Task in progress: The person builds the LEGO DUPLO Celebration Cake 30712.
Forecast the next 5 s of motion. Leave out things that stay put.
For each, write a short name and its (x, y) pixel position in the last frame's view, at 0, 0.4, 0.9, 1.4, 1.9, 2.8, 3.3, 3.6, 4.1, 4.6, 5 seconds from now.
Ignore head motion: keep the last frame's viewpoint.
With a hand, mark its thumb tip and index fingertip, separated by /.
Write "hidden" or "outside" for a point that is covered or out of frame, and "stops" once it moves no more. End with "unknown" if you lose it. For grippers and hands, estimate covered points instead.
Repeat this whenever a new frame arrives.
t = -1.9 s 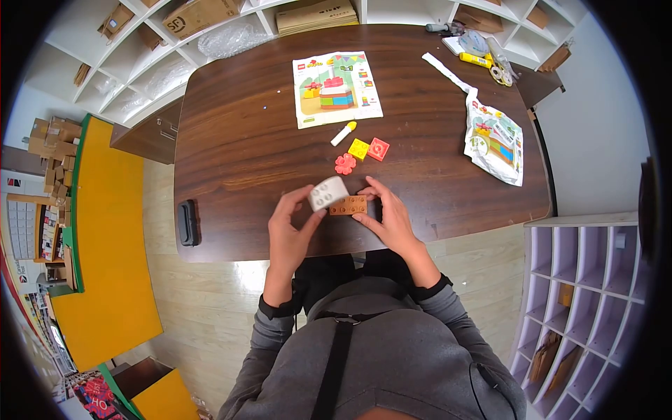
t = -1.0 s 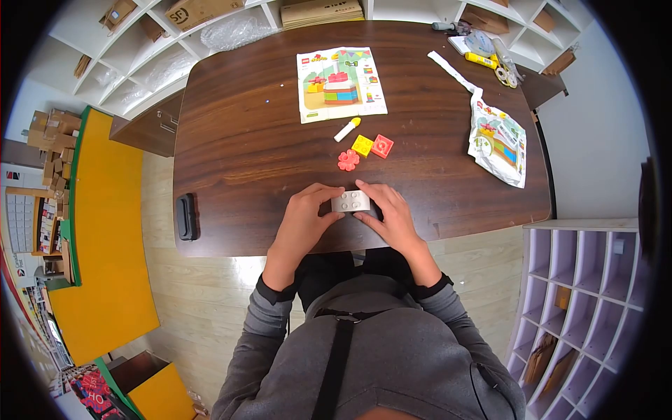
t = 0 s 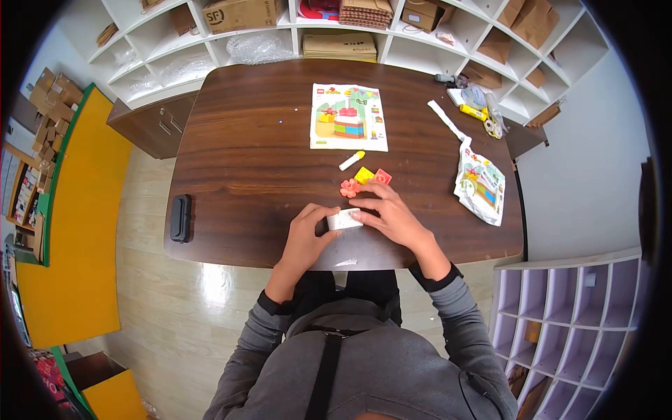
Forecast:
white curved DUPLO brick: (344, 219) (342, 219) (346, 218) (345, 217) (344, 218) (341, 221) (345, 222) (344, 221) (342, 222) (345, 221) (370, 217)
coral red square brick: (382, 176) (379, 178) (381, 211) (358, 213) (355, 215) (354, 217) (363, 209) (365, 213) (358, 218) stops
left hand: (339, 230)/(338, 207) (337, 231)/(335, 208) (340, 228)/(340, 204) (346, 227)/(345, 201) (348, 227)/(343, 200) (345, 230)/(340, 208) (344, 228)/(341, 206) (342, 232)/(341, 208) (346, 231)/(342, 207) (349, 232)/(345, 203) (369, 230)/(366, 190)
right hand: (358, 218)/(355, 199) (380, 184)/(380, 163) (381, 219)/(380, 189) (361, 219)/(354, 196) (360, 221)/(353, 203) (349, 230)/(349, 205) (356, 214)/(365, 187) (367, 220)/(364, 193) (359, 226)/(352, 203) (362, 225)/(352, 202) (373, 157)/(374, 158)

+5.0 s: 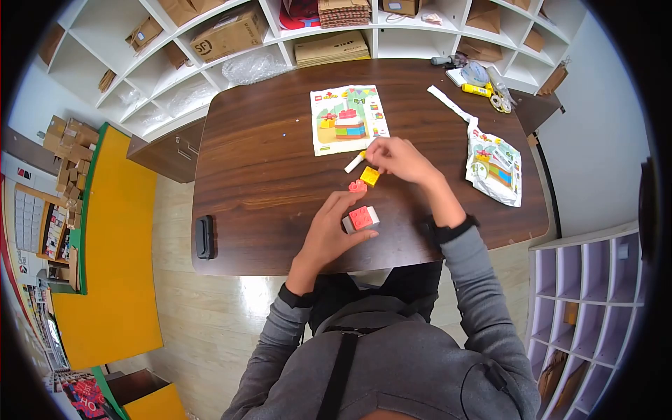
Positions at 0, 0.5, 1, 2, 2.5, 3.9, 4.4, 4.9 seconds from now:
white curved DUPLO brick: (372, 216) (370, 212) hidden hidden (350, 208) (307, 201) stops
coral red square brick: (360, 217) (360, 215) (359, 214) (357, 219) (339, 215) (298, 207) stops
white toy candle with yellow flame: (356, 162) (368, 163) (367, 205) (362, 213) (341, 208) (293, 203) stops
coral flower piece: (358, 187) (358, 187) (358, 187) (358, 187) (358, 187) (395, 177) (392, 182) (387, 184)
left hand: (373, 230)/(364, 190) (376, 217)/(371, 202) (376, 213)/(366, 198) (373, 217)/(364, 203) (356, 211)/(344, 199) (316, 201)/(303, 193) stops
right hand: (370, 156)/(373, 156) (360, 152)/(369, 143) (367, 204)/(366, 189) (362, 217)/(359, 203) (382, 191)/(380, 185) (392, 164)/(389, 168) (392, 170)/(392, 172) (391, 174)/(392, 173)

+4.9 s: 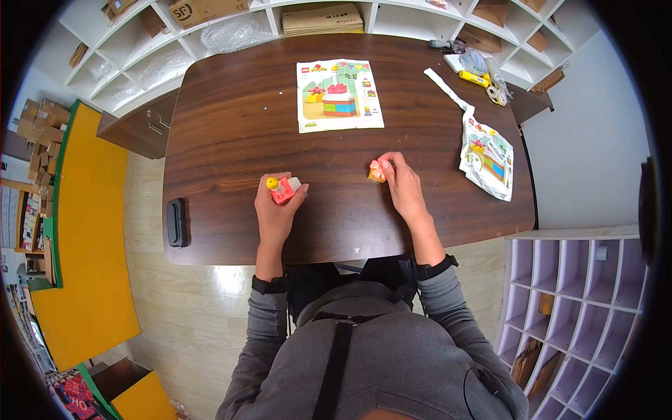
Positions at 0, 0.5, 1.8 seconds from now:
white curved DUPLO brick: (294, 184) (308, 193) (295, 159)
multicolored brick stack with brown plate: hidden (305, 207) (293, 172)
coral red square brick: (281, 191) (295, 198) (285, 156)
white toy candle with yellow flame: (274, 185) (290, 191) (279, 143)
coral flower piece: (378, 168) (366, 178) (320, 156)
yellow square brick: (376, 176) (366, 191) (323, 175)
left hand: (304, 184)/(289, 175) (318, 203)/(298, 175) (270, 187)/(249, 158)
right hand: (385, 159)/(386, 158) (373, 168)/(370, 162) (332, 177)/(328, 159)

